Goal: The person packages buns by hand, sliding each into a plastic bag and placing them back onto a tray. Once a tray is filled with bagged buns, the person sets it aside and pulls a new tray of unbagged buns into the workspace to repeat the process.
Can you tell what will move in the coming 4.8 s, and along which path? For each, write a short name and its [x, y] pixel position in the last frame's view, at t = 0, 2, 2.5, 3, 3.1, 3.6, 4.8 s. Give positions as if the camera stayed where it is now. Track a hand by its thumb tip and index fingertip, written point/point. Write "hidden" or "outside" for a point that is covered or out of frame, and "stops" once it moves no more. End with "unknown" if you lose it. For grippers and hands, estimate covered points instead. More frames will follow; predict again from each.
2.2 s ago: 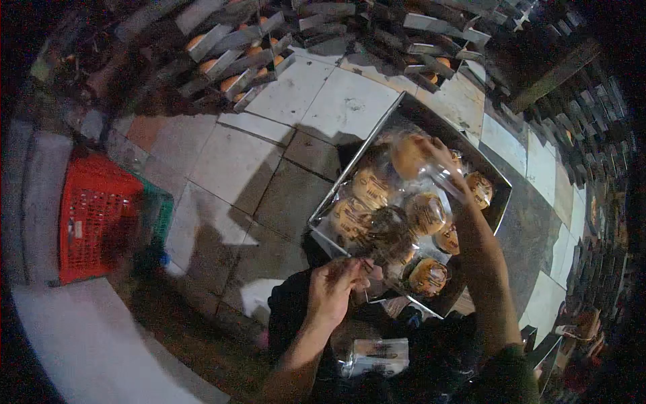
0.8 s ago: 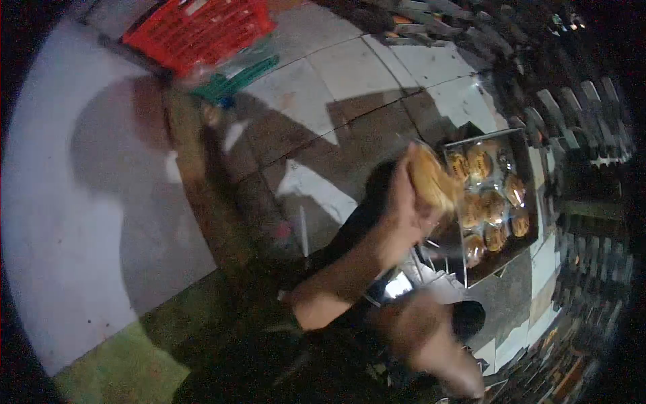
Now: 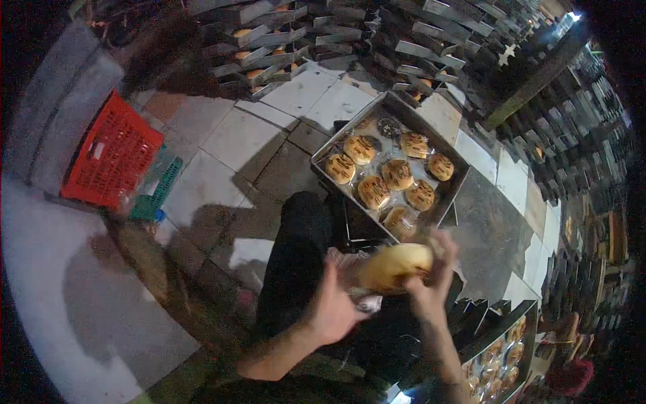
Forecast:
metal baking tray: [390, 174] [384, 178] [456, 214] [510, 364] [493, 362] [495, 367] [514, 360]
round golden bun: [396, 267] [543, 354] [543, 354] [543, 354] [543, 354] [543, 354] hidden
clear printed plastic bag: [389, 268] [543, 355] [543, 355] [543, 355] [543, 355] [543, 355] hidden
left hand: [351, 270]/[374, 258] [275, 241]/[282, 237] [330, 209]/[327, 184] [535, 313]/[539, 298] [529, 315]/[530, 300] [375, 276]/[377, 270] [362, 276]/[367, 272]
right hand: [393, 274]/[425, 228] [422, 229]/[434, 229] [472, 334]/[476, 321] outside outside outside [393, 265]/[392, 250]

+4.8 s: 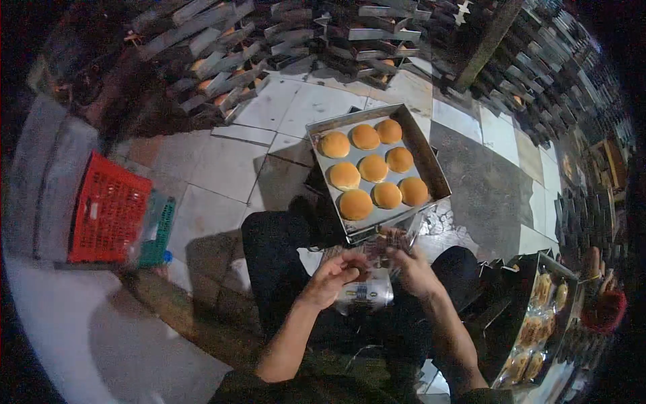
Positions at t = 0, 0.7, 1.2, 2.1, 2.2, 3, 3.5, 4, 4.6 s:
round golden bun: [355, 205] [355, 205] [359, 208] [403, 237] [398, 236] [378, 249] [318, 249] [300, 241] [309, 239]
clear printed plastic bag: [373, 255] [334, 197] [325, 185] [315, 214] [311, 211] [355, 236] [311, 238] [302, 246] [316, 242]
left hand: [359, 268]/[364, 263] [320, 193]/[313, 200] [317, 185]/[323, 190] [293, 206]/[301, 215] [293, 208]/[296, 214] [310, 251]/[340, 212] [273, 234]/[321, 189] [259, 235]/[303, 204] [263, 235]/[301, 205]
right hand: [387, 251]/[383, 236] [370, 166]/[371, 171] [373, 191]/[368, 186] [423, 219]/[424, 210] [418, 221]/[418, 211] [365, 351]/[378, 262] [319, 335]/[323, 247] [325, 306]/[317, 280] [355, 294]/[357, 285]

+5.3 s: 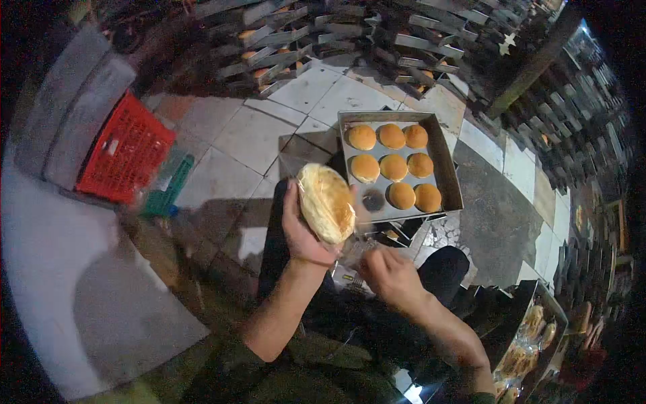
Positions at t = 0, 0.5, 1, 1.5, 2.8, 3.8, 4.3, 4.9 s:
round golden bun: [326, 203] [362, 261] [313, 291] [315, 184] [370, 199] stops
clear printed plastic bag: [328, 210] [360, 261] [315, 291] [314, 186] [370, 199] stops
round golden bun: [364, 169] [364, 169] [364, 169] [364, 169] [364, 169] [359, 169] [406, 207] [404, 213]
clear printed plastic bag: hidden hidden hidden hidden [355, 272] [345, 163] [365, 211] [376, 211]
left hand: [289, 182]/[327, 170] [273, 235]/[298, 220] [275, 255]/[275, 250] [266, 189]/[268, 194] [353, 234]/[357, 233] [337, 181]/[336, 182] [358, 202]/[356, 200] [366, 245]/[350, 182]
right hand: [364, 269]/[367, 260] [358, 258]/[376, 219] [326, 262]/[326, 259] [349, 180]/[350, 193] [356, 289]/[364, 281] [365, 162]/[370, 158] [416, 201]/[417, 189] [350, 299]/[396, 228]

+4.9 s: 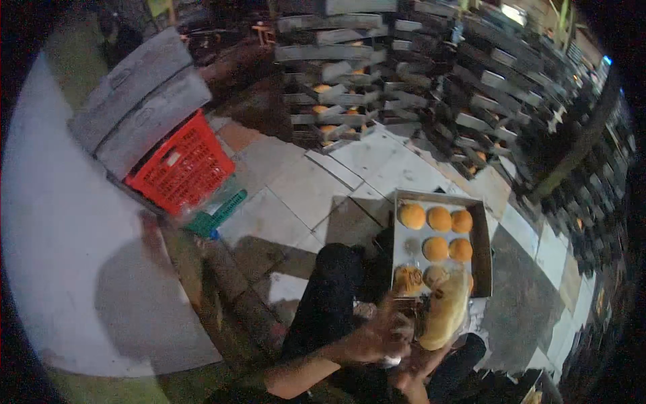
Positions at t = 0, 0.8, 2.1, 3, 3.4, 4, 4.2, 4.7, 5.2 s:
round golden bun: [444, 311] [376, 260] [348, 322] [397, 298] [412, 242] stops
clear printed plastic bag: [424, 308] [375, 271] [353, 328] [396, 299] [412, 242] stops
clear printed plastic bag: hidden hidden hidden hidden hidden [382, 339] [382, 338] [397, 339] [405, 291]
left hand: [409, 335]/[407, 277] [343, 246]/[372, 225] [340, 298]/[334, 295] [289, 331]/[297, 321] [338, 308]/[341, 310] [380, 300]/[380, 301] [381, 301]/[381, 303] [394, 349]/[395, 335] [400, 256]/[399, 258]
right hand: [382, 372]/[433, 320] [402, 330]/[406, 317] [369, 314]/[372, 308] [393, 298]/[421, 273] [385, 346]/[382, 334] [379, 359]/[385, 346] [378, 358]/[387, 342] [402, 343]/[399, 342] [434, 301]/[432, 300]

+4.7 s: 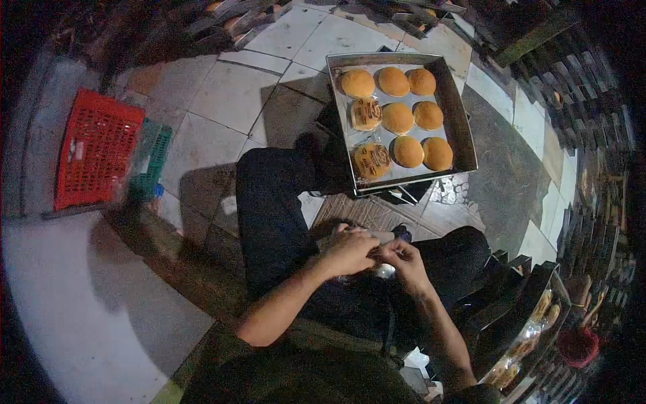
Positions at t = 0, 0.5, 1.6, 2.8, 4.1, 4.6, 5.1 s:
round golden bun: [357, 84] [357, 84] [357, 84] [360, 199] [319, 149] [320, 260] [323, 279]
clear printed plastic bag: [376, 247] [368, 192] [332, 133] [356, 196] [318, 150] [319, 250] [322, 272]
left hand: [376, 263]/[373, 244] [346, 141]/[346, 144] [301, 108]/[308, 115] [350, 130]/[311, 108] [281, 152]/[321, 135] [264, 251]/[269, 246] [246, 269]/[246, 265]
right hand: [384, 253]/[380, 250] [411, 195]/[408, 194] [355, 77]/[361, 79] [362, 268]/[405, 206] [389, 364]/[383, 351] [320, 253]/[323, 238] [301, 280]/[305, 274]

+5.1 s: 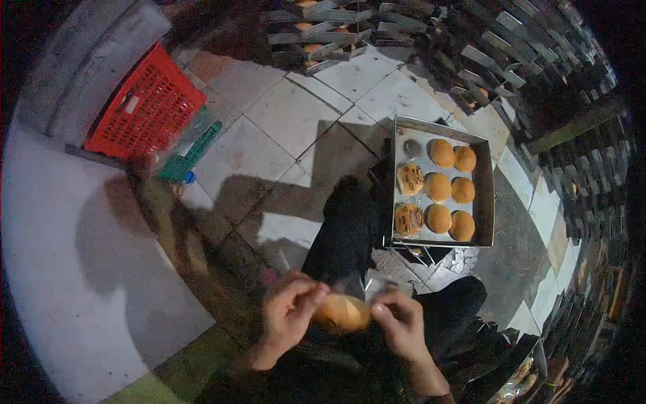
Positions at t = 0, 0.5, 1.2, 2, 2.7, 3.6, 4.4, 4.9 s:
round golden bun: [343, 312] [335, 273] [418, 144] stops
clear printed plastic bag: [344, 305] [334, 273] [418, 144] stops
round golden bun: [438, 218] [438, 218] [438, 218] [438, 218] [438, 218] [476, 234] [408, 228] [415, 239]
clear printed plastic bag: hidden hidden [378, 288] [436, 269] [424, 221] [434, 228] [409, 241] [412, 250]
left hand: [322, 286]/[320, 283] [312, 279]/[311, 281] [325, 280]/[331, 278] [425, 254]/[422, 255] [407, 220]/[404, 220] [420, 221]/[418, 216] [382, 201]/[417, 210] [383, 207]/[414, 199]
right hand: [369, 304]/[371, 300] [380, 297]/[382, 296] [399, 287]/[401, 270] [473, 266]/[468, 269] [465, 208]/[462, 214] [497, 226]/[482, 218] [388, 314]/[390, 304] [420, 307]/[428, 302]

